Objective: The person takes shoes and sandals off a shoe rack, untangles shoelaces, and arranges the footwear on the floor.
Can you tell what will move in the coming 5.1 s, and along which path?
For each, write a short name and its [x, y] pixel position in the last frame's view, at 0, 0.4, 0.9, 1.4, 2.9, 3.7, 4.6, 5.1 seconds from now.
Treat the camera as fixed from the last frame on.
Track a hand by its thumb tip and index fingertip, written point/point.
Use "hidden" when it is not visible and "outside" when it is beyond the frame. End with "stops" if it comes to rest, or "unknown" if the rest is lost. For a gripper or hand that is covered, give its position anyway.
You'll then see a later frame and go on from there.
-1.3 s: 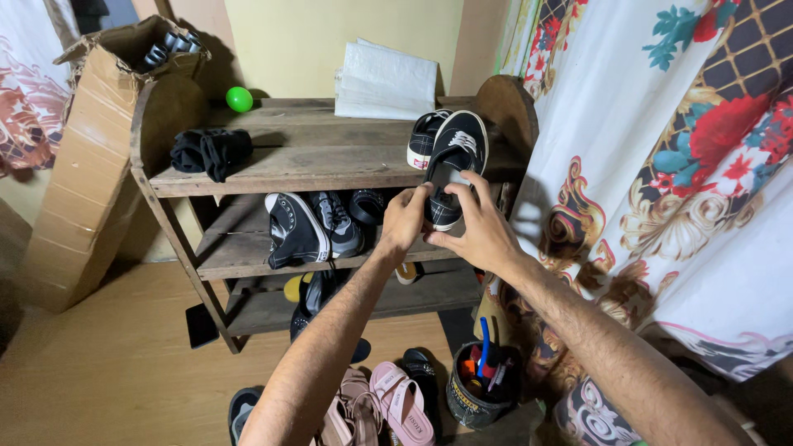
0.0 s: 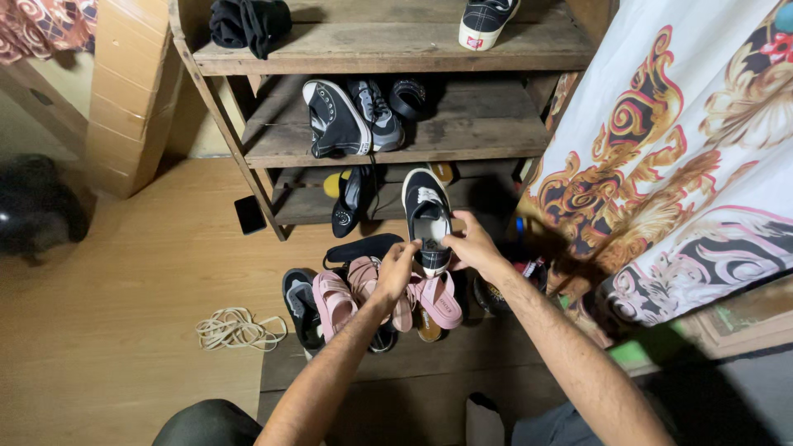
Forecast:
black low-top sneaker with white laces: [428, 219] [418, 258] [409, 279] [412, 283] [400, 286] stops
left hand: [416, 241]/[417, 247] [406, 271]/[410, 282] [402, 288]/[403, 300] [407, 298]/[400, 303] [399, 326]/[392, 320] [404, 273]/[405, 272] [434, 131]/[433, 105] [445, 72]/[444, 38]
right hand: [443, 241]/[454, 212] [433, 271]/[437, 249] [424, 287]/[425, 268] [428, 294]/[427, 275] [412, 310]/[412, 299] [411, 250]/[412, 239] [470, 88]/[471, 66] [478, 48]/[480, 2]

